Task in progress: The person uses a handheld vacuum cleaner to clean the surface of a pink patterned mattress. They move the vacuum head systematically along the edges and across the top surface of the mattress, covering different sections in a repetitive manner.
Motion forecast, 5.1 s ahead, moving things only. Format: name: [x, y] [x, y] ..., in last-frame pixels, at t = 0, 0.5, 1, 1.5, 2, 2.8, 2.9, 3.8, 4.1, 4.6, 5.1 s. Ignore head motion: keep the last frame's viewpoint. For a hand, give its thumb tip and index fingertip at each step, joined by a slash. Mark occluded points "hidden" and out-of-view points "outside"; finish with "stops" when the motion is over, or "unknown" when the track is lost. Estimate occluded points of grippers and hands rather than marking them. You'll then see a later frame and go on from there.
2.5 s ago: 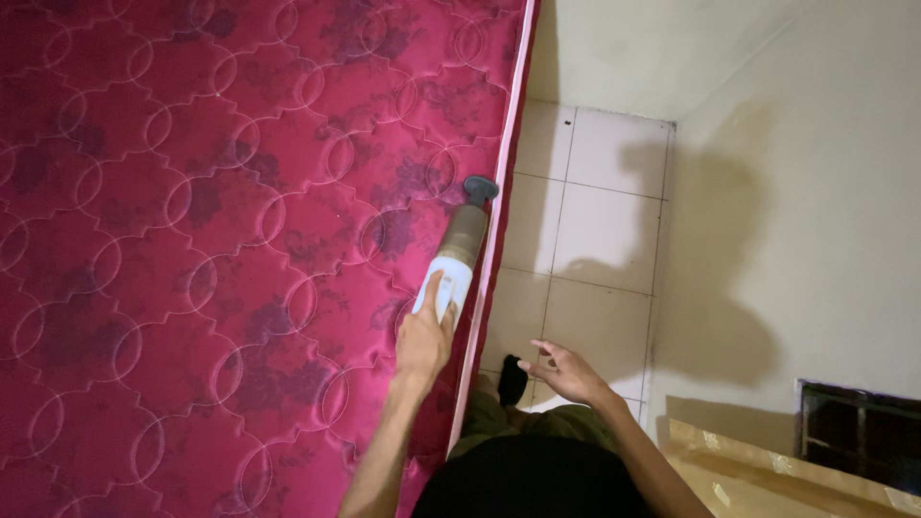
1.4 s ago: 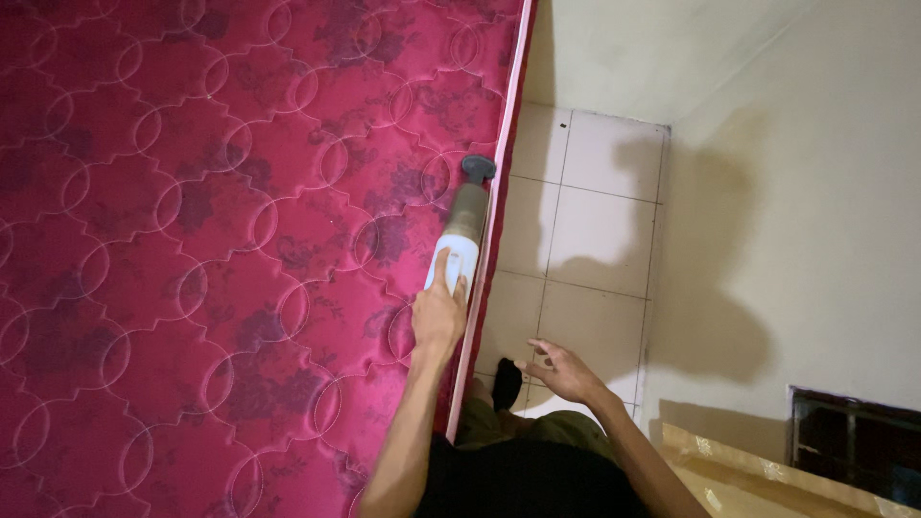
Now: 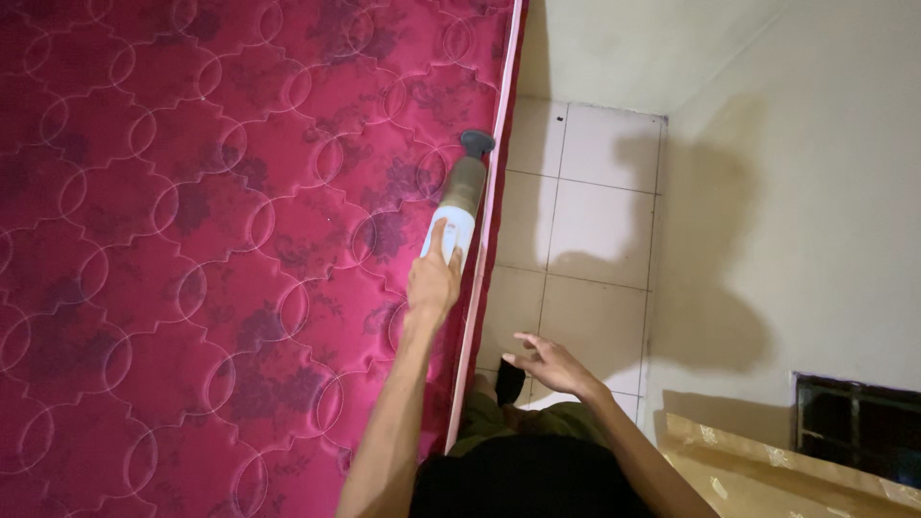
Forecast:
white and grey handheld vacuum cleaner: [455, 214] [437, 293] [429, 310] [442, 250] [457, 191] [451, 202] [447, 215] [413, 308] [423, 281] [440, 205] [450, 161]
left hand: [457, 252]/[439, 217] [434, 335]/[419, 298] [429, 351]/[413, 316] [442, 287]/[425, 255] [460, 223]/[441, 192] [451, 236]/[434, 203] [446, 249]/[429, 217] [406, 348]/[390, 312] [419, 317]/[403, 286] [441, 236]/[420, 205] [456, 187]/[434, 159]
right hand: [505, 358]/[517, 334] [485, 333]/[510, 298] [468, 340]/[470, 297] [474, 337]/[473, 302] [477, 338]/[474, 302] stops

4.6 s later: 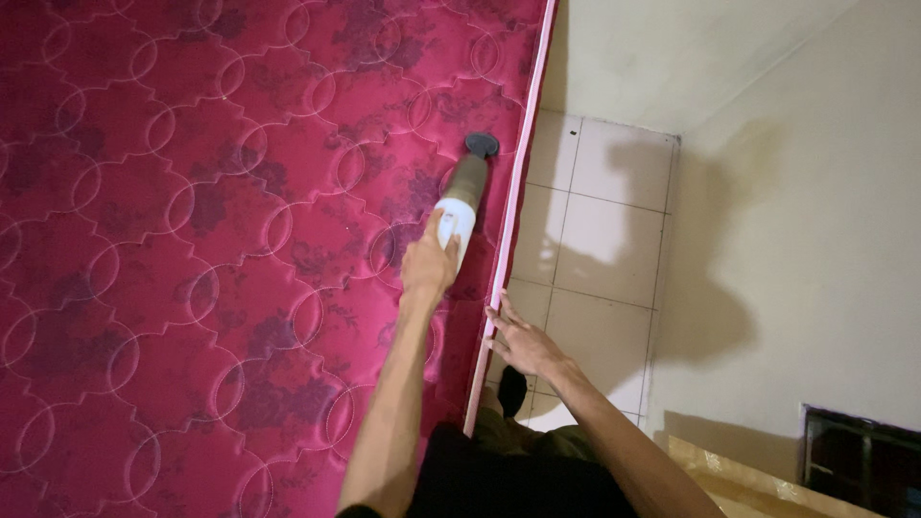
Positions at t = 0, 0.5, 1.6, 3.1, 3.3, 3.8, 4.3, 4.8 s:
white and grey handheld vacuum cleaner: [456, 207] [468, 163] [422, 305] [457, 169] [454, 169] [435, 239] [412, 304] [407, 310]
left hand: [456, 238]/[436, 206] [472, 190]/[451, 161] [415, 344]/[399, 310] [458, 196]/[437, 167] [456, 196]/[434, 167] [432, 271]/[411, 239] [405, 340]/[388, 306] [401, 343]/[384, 313]

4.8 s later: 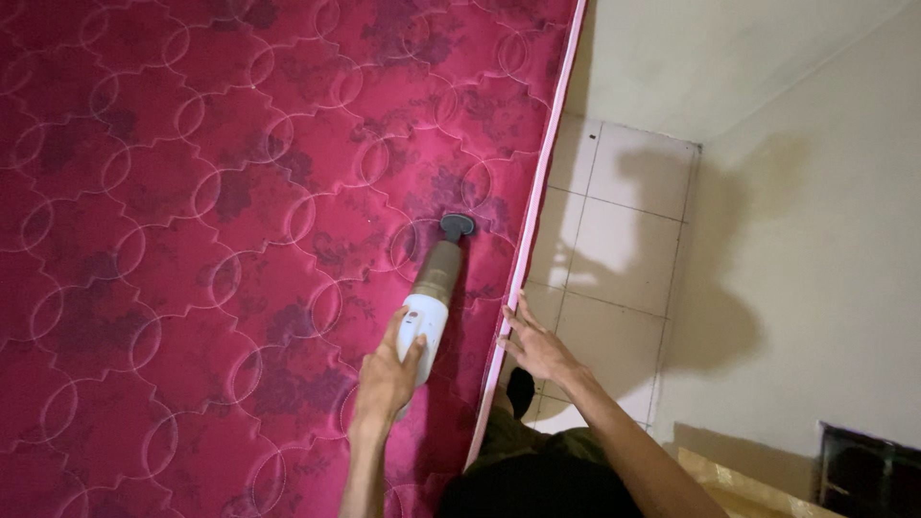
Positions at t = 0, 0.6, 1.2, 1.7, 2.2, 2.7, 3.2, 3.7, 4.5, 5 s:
white and grey handheld vacuum cleaner: [426, 304] [440, 239] [463, 173] [461, 169] [436, 241] [418, 304] [423, 309] [449, 258] [454, 300] [463, 261]
left hand: [419, 336]/[403, 306] [435, 270]/[417, 239] [463, 201]/[443, 171] [461, 197]/[439, 164] [431, 274]/[414, 242] [413, 342]/[394, 307] [419, 344]/[400, 311] [449, 292]/[427, 260] [455, 336]/[431, 310] [462, 292]/[441, 266]
right hand: [500, 340]/[506, 307] [498, 338]/[504, 305] [500, 340]/[505, 306] [497, 339]/[505, 303] [497, 338]/[503, 306] [498, 340]/[505, 307] [502, 340]/[506, 306] [507, 338]/[505, 303] [549, 323]/[554, 302] [554, 316]/[561, 296]

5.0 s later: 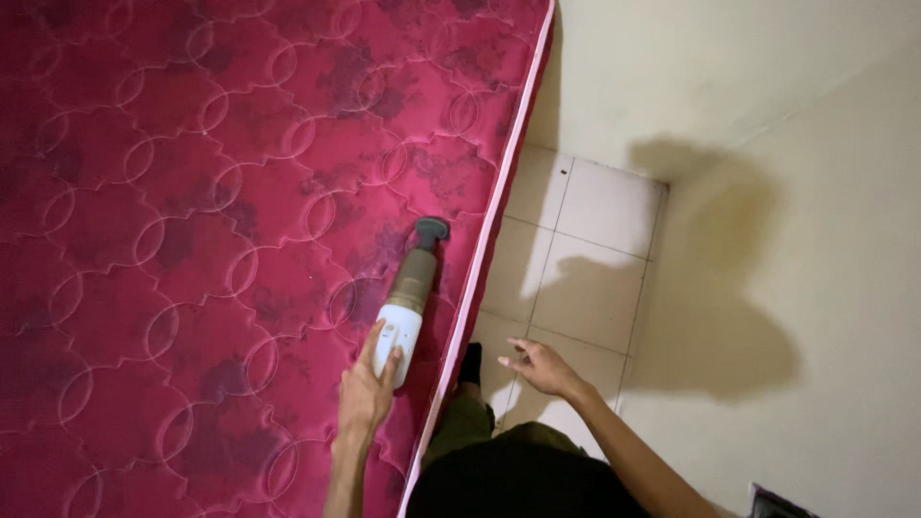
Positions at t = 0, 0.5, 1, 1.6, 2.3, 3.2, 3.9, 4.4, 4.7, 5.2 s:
white and grey handheld vacuum cleaner: [400, 314] [410, 284] [452, 210] [481, 153] [479, 159] [441, 276] [452, 245] [469, 194] [477, 165] [477, 149]
left hand: [398, 347]/[379, 319] [403, 317]/[390, 287] [448, 243]/[435, 209] [483, 183]/[466, 150] [482, 189]/[462, 157] [432, 312]/[416, 276] [450, 276]/[431, 242] [467, 223]/[449, 191] [478, 193]/[462, 164] [481, 175]/[460, 146]
right hand: [500, 362]/[510, 339] [515, 358]/[523, 336] [506, 342]/[514, 322] [512, 347]/[521, 328] stops

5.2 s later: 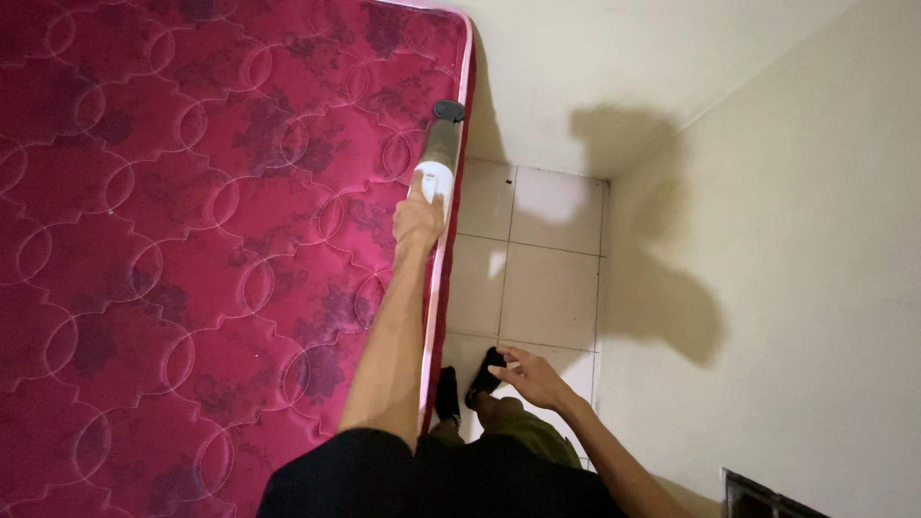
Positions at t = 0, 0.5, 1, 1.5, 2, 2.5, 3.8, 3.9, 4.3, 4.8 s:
white and grey handheld vacuum cleaner: [433, 170] [424, 236] [417, 319] [424, 278] [435, 208] [422, 176] [400, 330] [402, 322] [412, 278] [418, 227]
left hand: [440, 196]/[415, 169] [426, 270]/[403, 239] [423, 357]/[398, 322] [428, 313]/[405, 280] [441, 238]/[417, 209] [429, 201]/[405, 173] [402, 367]/[378, 334] [404, 357]/[381, 325] [417, 311]/[393, 280] [424, 258]/[401, 229]

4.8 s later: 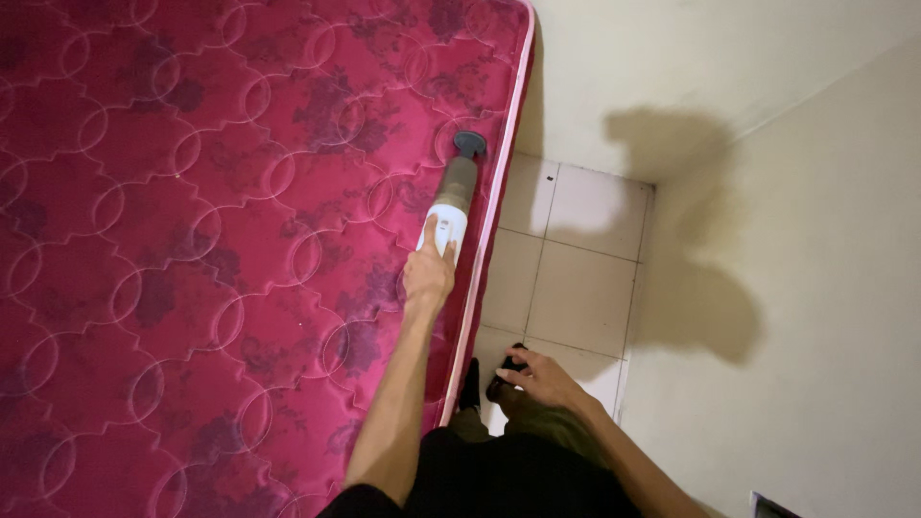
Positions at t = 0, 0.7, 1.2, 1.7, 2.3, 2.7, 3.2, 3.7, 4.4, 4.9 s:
white and grey handheld vacuum cleaner: [448, 213] [448, 178] [426, 236] [415, 300] [423, 265] [429, 218] [430, 172] [413, 233] [403, 312] [418, 269]
left hand: [452, 244]/[431, 214] [454, 206]/[431, 178] [430, 268]/[407, 237] [416, 336]/[391, 305] [425, 297]/[402, 266] [433, 245]/[410, 217] [435, 196]/[411, 169] [416, 264]/[391, 236] [405, 346]/[378, 317] [420, 300]/[394, 268]

